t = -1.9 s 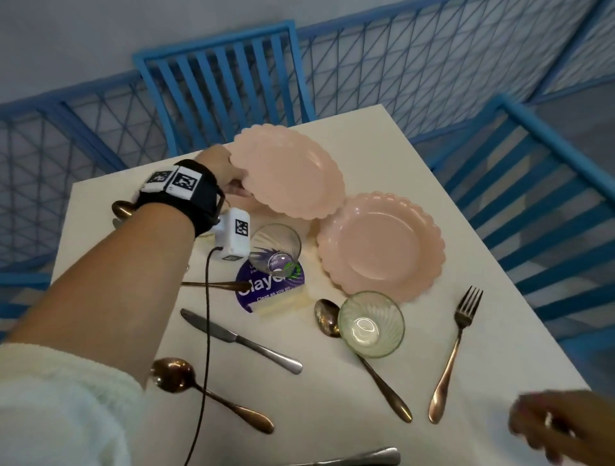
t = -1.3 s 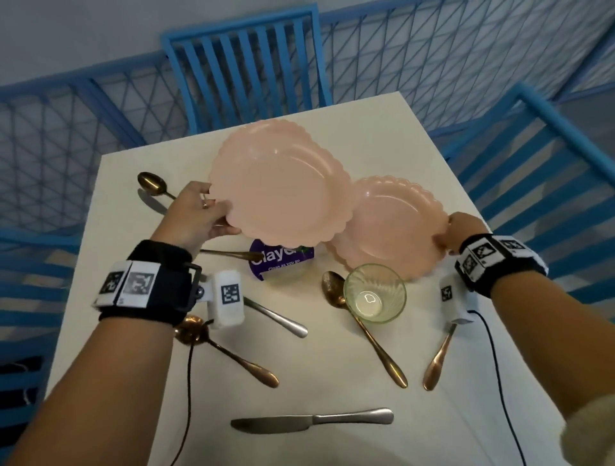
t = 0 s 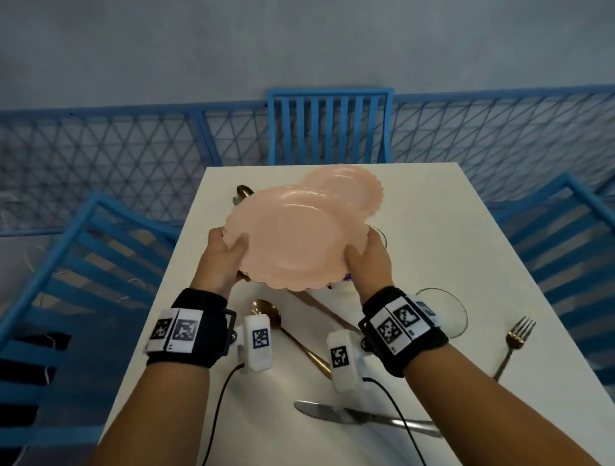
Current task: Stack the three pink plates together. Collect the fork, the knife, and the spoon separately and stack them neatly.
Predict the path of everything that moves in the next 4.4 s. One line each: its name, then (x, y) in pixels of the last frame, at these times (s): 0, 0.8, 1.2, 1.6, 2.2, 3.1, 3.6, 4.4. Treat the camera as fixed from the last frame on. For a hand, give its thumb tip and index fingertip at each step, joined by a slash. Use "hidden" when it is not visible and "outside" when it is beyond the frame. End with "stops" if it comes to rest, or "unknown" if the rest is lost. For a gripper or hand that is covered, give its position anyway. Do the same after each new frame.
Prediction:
pink scalloped plate: (296, 242) (236, 183) (236, 192) (235, 202) (238, 215) (225, 335) hidden hidden
pink scalloped plate: (297, 237) (243, 189) (241, 197) (240, 209) (245, 219) (242, 319) hidden hidden
pink scalloped plate: (343, 189) (343, 189) (343, 189) (338, 186) (380, 148) (233, 318) (157, 423) (129, 451)
copper fork: hidden (195, 326) (195, 326) (195, 326) (195, 326) (195, 326) (195, 326) (214, 333)
left hand: (241, 227)/(239, 222) (196, 185)/(190, 175) (196, 194)/(189, 185) (194, 202)/(189, 191) (192, 214)/(191, 208) (148, 332)/(164, 320) (84, 441)/(81, 431) outside
right hand: (351, 243)/(358, 223) (341, 202)/(361, 201) (348, 213)/(363, 215) (340, 213)/(356, 212) (378, 182)/(370, 173) (288, 331)/(286, 315) (210, 428)/(224, 404) (222, 356)/(218, 343)

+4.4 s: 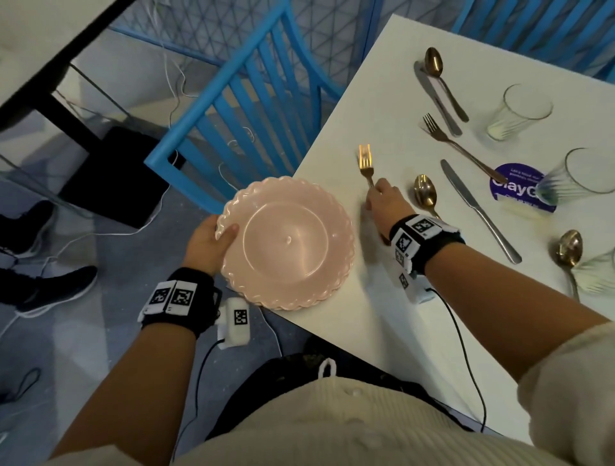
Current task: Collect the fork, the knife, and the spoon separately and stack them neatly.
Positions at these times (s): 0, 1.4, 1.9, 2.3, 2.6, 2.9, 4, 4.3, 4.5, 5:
pink scalloped plate: (286, 242) (331, 241) stops
copper fork: (372, 187) (518, 209) (533, 219) (531, 214) (565, 191) (536, 205) outside outside outside outside
copper fork: (463, 151) (463, 151) (464, 149) (464, 152) (504, 144) (507, 188) outside outside outside outside
left hand: (233, 225)/(230, 223) (458, 124)/(459, 119) (481, 151)/(478, 145) (484, 156)/(479, 154) (513, 151)/(510, 149) (515, 198)/(511, 191) outside outside outside outside
right hand: (374, 210)/(369, 198) (514, 211)/(503, 209) (528, 218)/(518, 213) (528, 218)/(517, 212) (560, 198)/(549, 190) (514, 210)/(518, 205) (604, 281)/outside outside outside outside

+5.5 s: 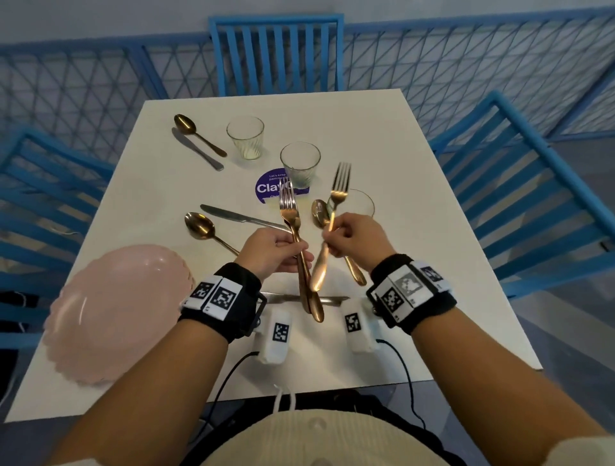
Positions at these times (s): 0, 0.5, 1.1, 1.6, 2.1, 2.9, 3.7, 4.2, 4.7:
copper fork: (300, 252) (226, 302) (222, 300) (230, 298) (222, 306) (220, 325) stops
copper fork: (298, 250) (222, 301) (219, 300) (227, 297) (219, 305) (214, 324) stops
copper fork: (330, 226) (228, 291) (224, 296) (230, 298) (223, 306) (226, 316) stops
silver table knife: (300, 299) (300, 299) (300, 299) (295, 298) (295, 292) (292, 233) (298, 210) stops
left hand: (305, 242)/(309, 247) (228, 292)/(225, 300) (226, 292)/(221, 297) (231, 289)/(226, 293) (224, 298)/(215, 299) (236, 232)/(233, 223) (260, 214)/(263, 212) (254, 213)/(256, 207) (257, 217)/(258, 216)
right hand: (322, 231)/(324, 234) (216, 293)/(228, 294) (233, 304)/(237, 296) (303, 300)/(302, 291) (302, 302)/(301, 294) (284, 229)/(287, 243) (296, 210)/(292, 213) (297, 216)/(290, 215) (299, 219)/(294, 209)

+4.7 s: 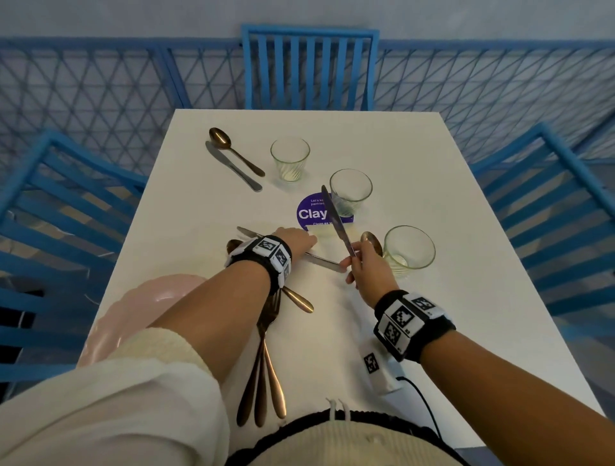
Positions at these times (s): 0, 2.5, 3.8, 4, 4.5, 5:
silver table knife: (348, 245) (291, 226) (301, 334) (302, 336) (295, 339) (295, 357)
silver table knife: (293, 251) (279, 225) (303, 341) (304, 343) (289, 340) (291, 343)
silver table knife: (234, 166) (205, 185) (289, 345) (288, 351) (285, 348) (276, 364)
left hand: (303, 248)/(301, 245) (203, 198)/(195, 194) (298, 352)/(295, 360) (294, 357)/(292, 368) (291, 350)/(288, 366) (289, 326)/(279, 329)
right hand: (355, 257)/(346, 245) (286, 226)/(283, 205) (300, 350)/(301, 341) (303, 357)/(305, 352) (297, 349)/(299, 342) (305, 341)/(307, 315)

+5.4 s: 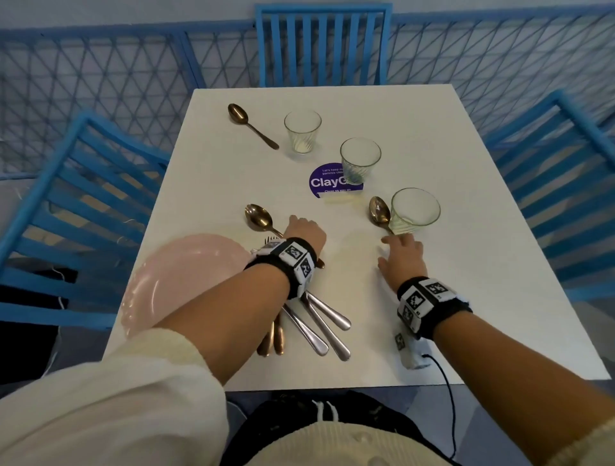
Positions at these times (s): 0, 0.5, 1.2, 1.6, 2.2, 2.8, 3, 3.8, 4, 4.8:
copper spoon: (283, 235) (285, 237) (301, 213) (277, 213) (306, 188) (307, 185) (303, 185) (313, 210) (317, 231) (316, 283)
copper spoon: (394, 235) (387, 249) (367, 227) (309, 215) (304, 178) (304, 173) (300, 173) (313, 199) (313, 220) (313, 276)
copper spoon: (252, 127) (252, 127) (252, 127) (252, 127) (252, 127) (243, 132) (251, 139) (275, 181) (294, 228) (308, 290)
left hand: (313, 254)/(312, 239) (309, 253)/(307, 243) (323, 224)/(324, 214) (299, 224)/(304, 220) (255, 99)/(254, 102) (258, 140)/(252, 141) (242, 149)/(236, 144) (284, 198)/(281, 193) (301, 244)/(297, 238) (318, 302)/(308, 299)
right hand: (382, 257)/(385, 237) (395, 267)/(400, 250) (365, 236)/(362, 239) (308, 223)/(308, 228) (307, 197)/(302, 198) (310, 193)/(304, 189) (306, 194)/(301, 191) (310, 212)/(306, 218) (313, 237)/(309, 245) (322, 289)/(326, 292)

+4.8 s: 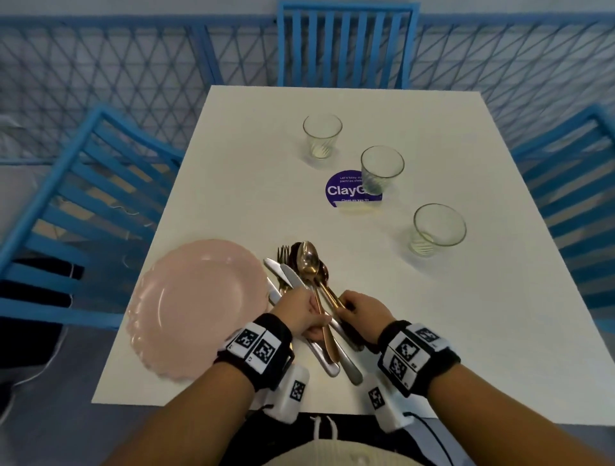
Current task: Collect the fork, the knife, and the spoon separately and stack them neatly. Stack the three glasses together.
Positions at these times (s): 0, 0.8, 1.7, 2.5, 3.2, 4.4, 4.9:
copper spoon: (329, 298) (333, 320) (333, 320) (333, 320) (333, 320) (333, 320) hidden
copper spoon: (327, 291) (343, 315) (343, 315) (343, 315) (343, 315) (343, 315) hidden
copper spoon: (320, 306) (329, 317) (329, 311) (329, 311) (329, 311) (329, 311) hidden
clear ribbed glass: (436, 230) (436, 230) (436, 227) (388, 199) (373, 196) (378, 221) (387, 249)
clear ribbed glass: (381, 170) (381, 170) (381, 165) (387, 168) (374, 191) (379, 216) (387, 241)
clear ribbed glass: (322, 135) (322, 135) (322, 135) (322, 135) (322, 135) (375, 166) (392, 230)
left hand: (331, 320)/(321, 317) (341, 261)/(334, 260) (392, 184)/(366, 154) (392, 191)/(380, 146) (331, 144)/(290, 138) (391, 192)/(368, 150) (400, 258)/(384, 209)
right hand: (335, 306)/(339, 309) (366, 270)/(368, 267) (409, 241)/(451, 220) (366, 212)/(398, 185) (356, 212)/(385, 185) (360, 241)/(389, 206) (368, 269)/(396, 232)

